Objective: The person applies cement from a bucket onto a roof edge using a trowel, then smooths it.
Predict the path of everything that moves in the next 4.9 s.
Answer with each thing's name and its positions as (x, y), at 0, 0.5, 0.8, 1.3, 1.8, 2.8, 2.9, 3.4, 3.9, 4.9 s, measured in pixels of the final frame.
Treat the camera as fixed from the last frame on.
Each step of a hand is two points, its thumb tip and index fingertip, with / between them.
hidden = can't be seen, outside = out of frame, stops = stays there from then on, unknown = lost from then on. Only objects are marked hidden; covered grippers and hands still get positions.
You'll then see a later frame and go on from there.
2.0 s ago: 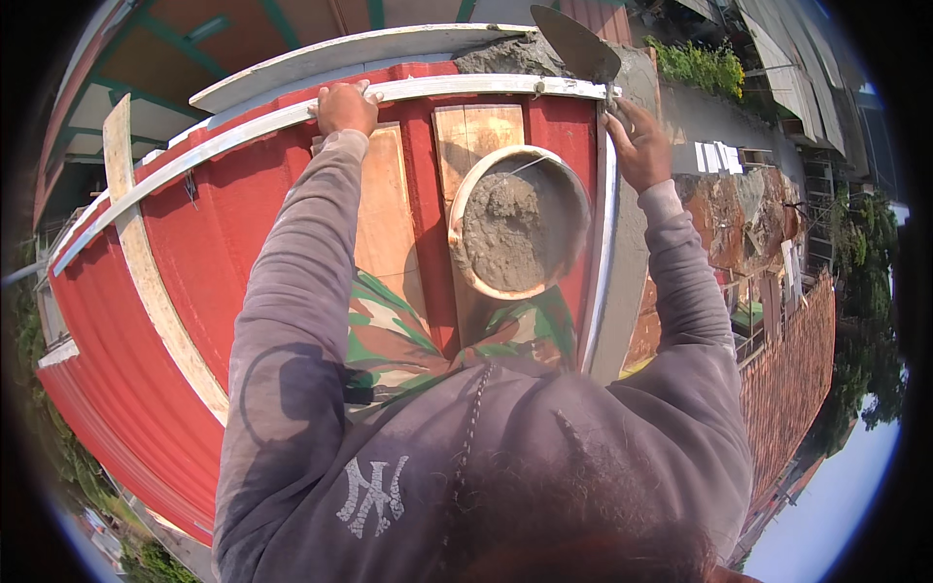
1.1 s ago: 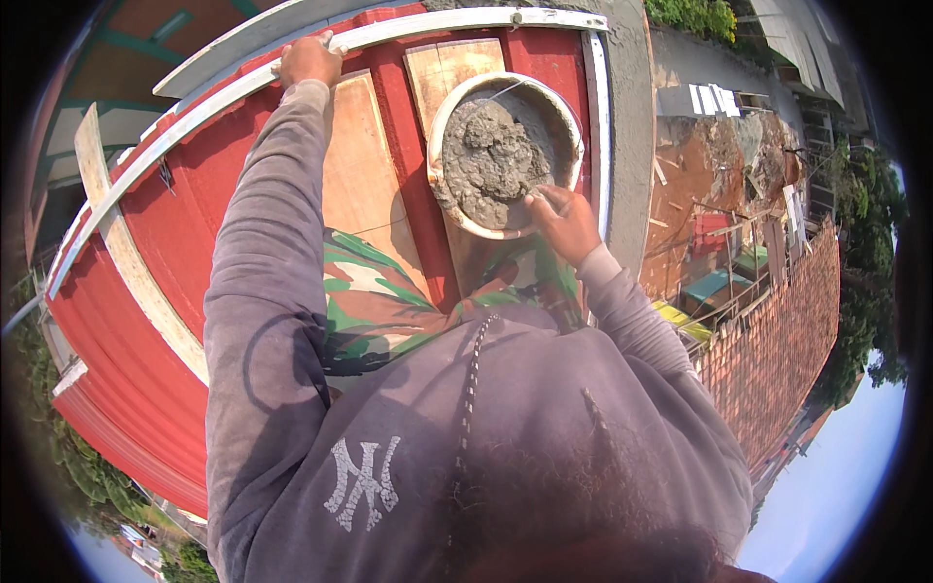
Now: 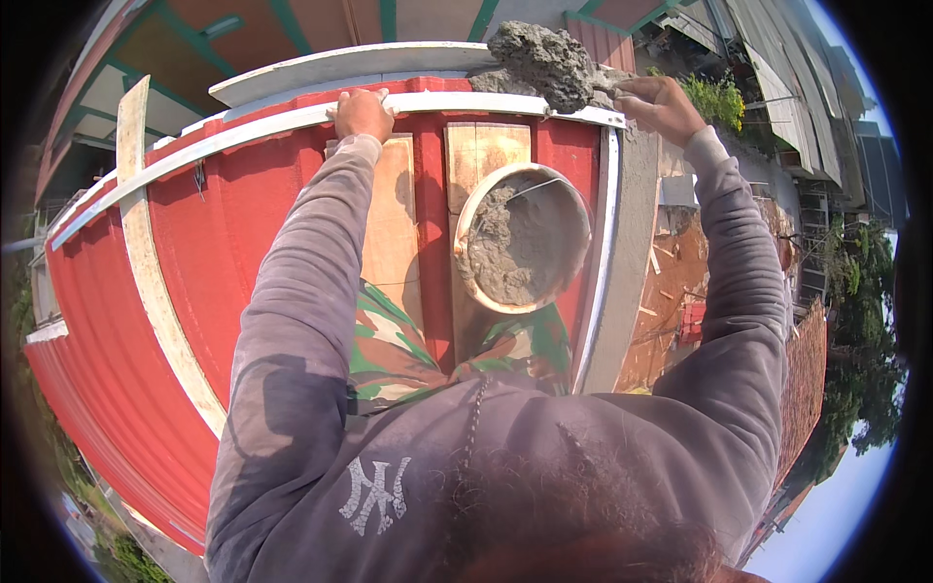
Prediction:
metal cement trowel: (557, 73) (570, 68) (582, 230) (545, 249) (563, 248) (564, 239) (563, 190) (452, 58) (556, 60) (531, 266)
white cement bucket: (522, 238) (522, 238) (522, 238) (525, 240) (536, 244) (521, 244) (521, 244) (521, 244) (521, 244) (542, 246)
left hand: (393, 109)/(385, 92) (392, 108)/(383, 91) (391, 102)/(375, 78) (489, 217)/(477, 213) (506, 205)/(498, 211) (394, 216)/(379, 191) (387, 222)/(380, 187) (371, 216)/(384, 172) (403, 261)/(391, 185) (517, 237)/(516, 227)
right hand: (620, 100)/(616, 95) (599, 126)/(609, 108) (634, 289)/(635, 271) (575, 314)/(583, 291) (575, 300)/(586, 294) (624, 277)/(618, 290) (626, 230)/(622, 249) (498, 73)/(500, 56) (582, 115)/(588, 99) (553, 292)/(553, 302)

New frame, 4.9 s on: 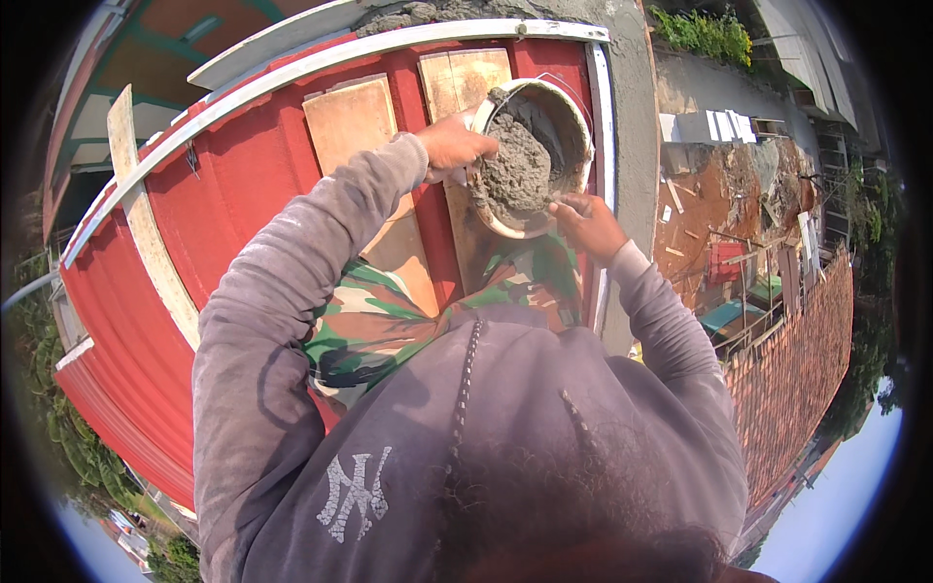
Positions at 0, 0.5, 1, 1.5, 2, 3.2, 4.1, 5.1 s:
metal cement trowel: (525, 184) (545, 134) (349, 7) (507, 9) (518, 145) (515, 154) (302, 31) (410, 118)
white cement bucket: (529, 157) (510, 164) (511, 161) (513, 155) (524, 157) (487, 131) (478, 152) (358, 147)
left hand: (501, 150)/(501, 143) (469, 141)/(465, 146) (476, 143)/(471, 147) (474, 153)/(476, 150) (487, 150)/(499, 121) (430, 120)/(414, 59) (452, 137)/(451, 125) (332, 181)/(311, 143)
right hand: (552, 208)/(554, 220) (628, 147)/(625, 169) (396, 10)/outside (568, 76)/(567, 71) (563, 198)/(560, 183) (562, 190)/(552, 193) (351, 21)/(350, 14) (452, 135)/(462, 129)

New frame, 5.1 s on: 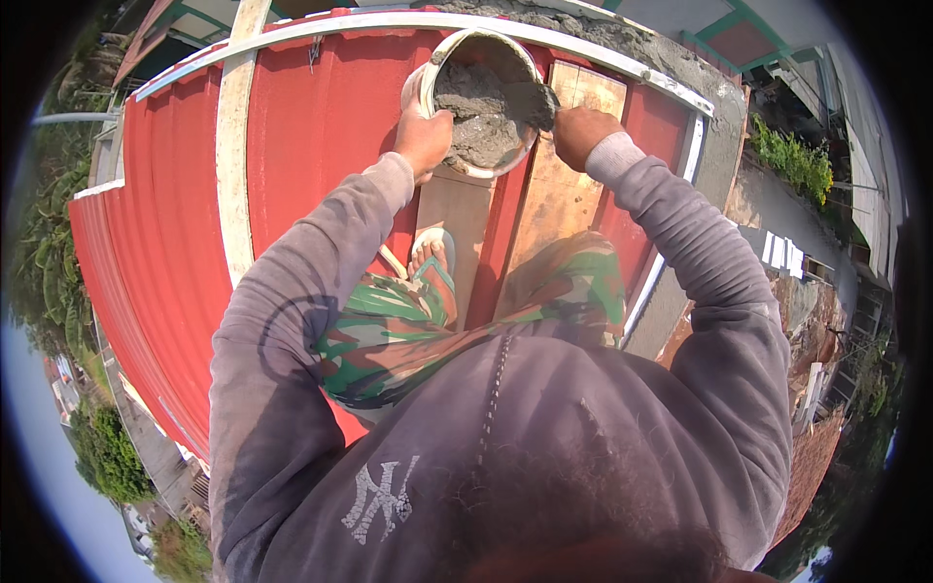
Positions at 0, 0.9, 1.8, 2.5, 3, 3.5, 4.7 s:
metal cement trowel: (531, 102) (488, 134) (480, 100) outside (526, 84) (480, 139) outside
white cement bucket: (480, 103) (471, 101) (452, 95) (449, 96) (472, 101) (482, 107) (452, 95)
left hand: (447, 120)/(440, 83) (446, 97)/(450, 96) (399, 90)/(436, 97) (403, 95)/(430, 104) (445, 126)/(443, 105) (459, 125)/(451, 94) (422, 124)/(429, 113)
right hand: (561, 130)/(569, 131) (522, 156)/(525, 149) (550, 116)/(553, 134) (470, 5)/outside (578, 122)/(582, 110) (507, 153)/(511, 158) (559, 15)/(567, 9)

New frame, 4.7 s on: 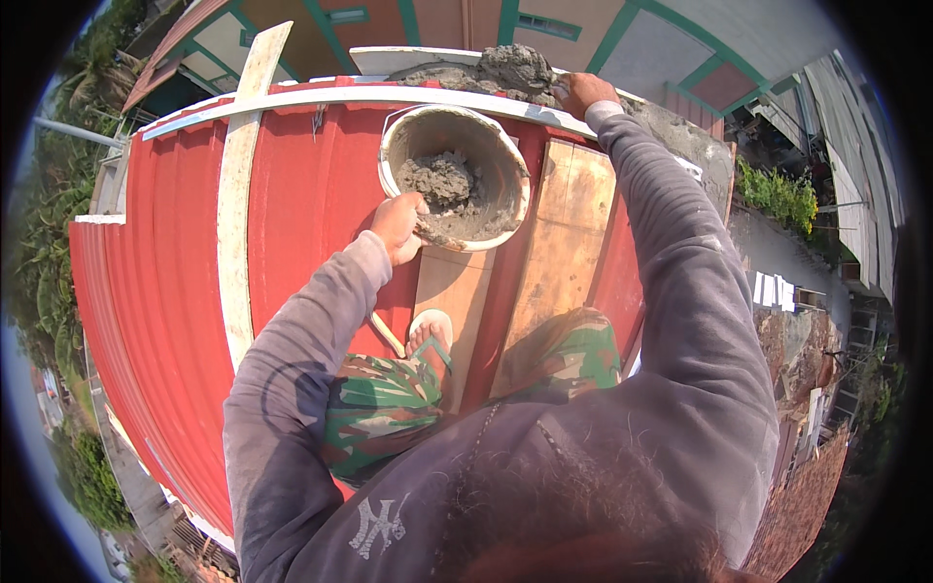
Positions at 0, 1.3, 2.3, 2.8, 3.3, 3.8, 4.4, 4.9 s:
metal cement trowel: (525, 71) (497, 196) (474, 232) (480, 209) (577, 99) (598, 100) (578, 197) (501, 205)
white cement bucket: (453, 176) (484, 189) (481, 202) (476, 187) (461, 180) (459, 178) (477, 185) (486, 183)
left hand: (424, 206)/(431, 193) (462, 215)/(448, 170) (455, 227)/(439, 169) (448, 216)/(458, 199) (429, 210)/(430, 203) (428, 208)/(433, 197) (447, 207)/(449, 190) (453, 202)/(449, 168)
right hand: (558, 91)/(565, 83) (523, 213)/(527, 202) (495, 246)/(495, 249) (522, 229)/(524, 239) (624, 131)/(626, 139) (628, 136)/(629, 129) (611, 252)/(614, 236) (543, 252)/(538, 240)

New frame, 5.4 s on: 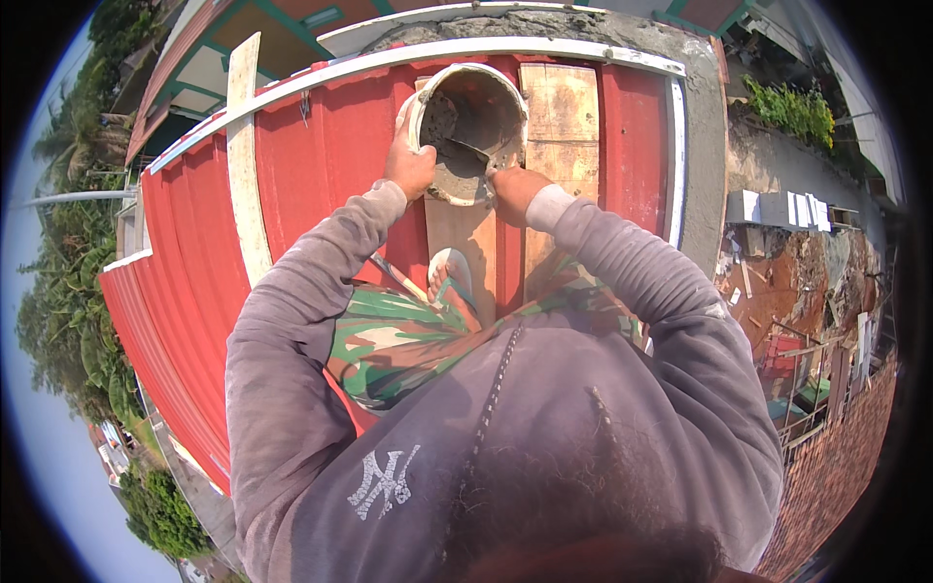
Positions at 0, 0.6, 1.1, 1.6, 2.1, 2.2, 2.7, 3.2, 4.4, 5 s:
metal cement trowel: (465, 156) (465, 119) (458, 149) (468, 135) (475, 168) (469, 172) (480, 111) (578, 6) (625, 38) (642, 48)
white cement bucket: (466, 133) (458, 135) (468, 132) (461, 136) (472, 145) (470, 143) (433, 117) (429, 123) (480, 126) (489, 134)
left hand: (430, 147)/(424, 104) (415, 146)/(418, 106) (425, 147)/(423, 102) (428, 156)/(415, 112) (436, 163)/(413, 113) (434, 162)/(414, 112) (398, 147)/(403, 141) (392, 149)/(395, 148) (439, 164)/(451, 161) (449, 169)/(454, 166)
right hand: (507, 195)/(498, 180) (511, 178)/(497, 145) (507, 194)/(493, 165) (508, 184)/(505, 164) (508, 173)/(506, 174) (499, 184)/(499, 186) (546, 134)/(547, 148) (632, 35)/(634, 25) (628, 53)/(629, 70) (644, 57)/(652, 77)

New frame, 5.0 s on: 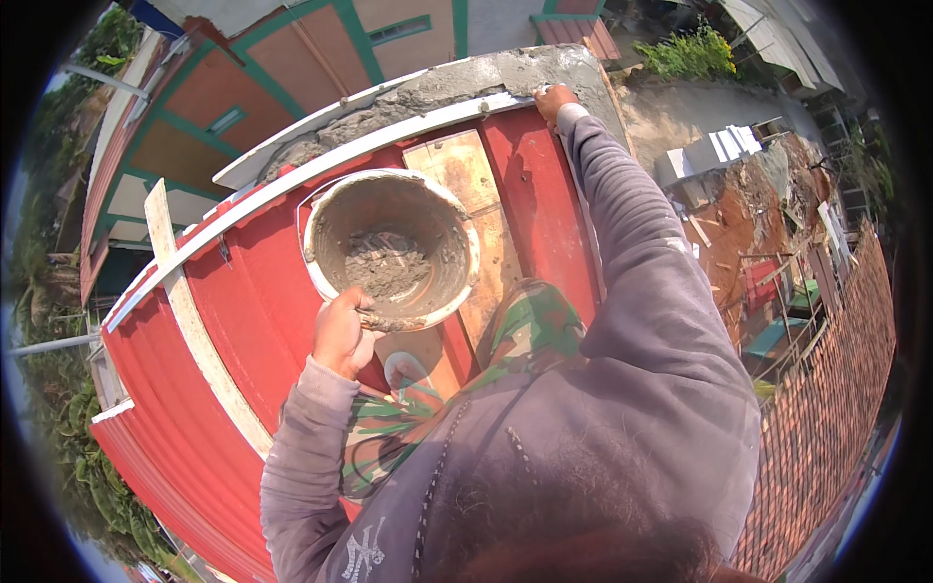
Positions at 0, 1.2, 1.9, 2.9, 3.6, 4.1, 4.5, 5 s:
metal cement trowel: (525, 82) (542, 46) (494, 69) (485, 256) (485, 204) (466, 202) (450, 216) (486, 189)
white cement bucket: (391, 249) (403, 246) (406, 230) (453, 214) (453, 203) (472, 201) stops
left hand: (364, 297)/(369, 291) (372, 291)/(379, 284) (373, 257)/(382, 249) (432, 225)/(397, 189) (416, 213)/(404, 183) (429, 223)/(415, 178) (421, 223)/(412, 180) (416, 225)/(406, 178)
right hand: (529, 92)/(543, 107) (565, 67)/(567, 65) (518, 114)/(522, 103) (522, 270)/(526, 259) (520, 262)/(513, 227) (507, 265)/(491, 225) (512, 268)/(490, 234) (520, 269)/(506, 230)

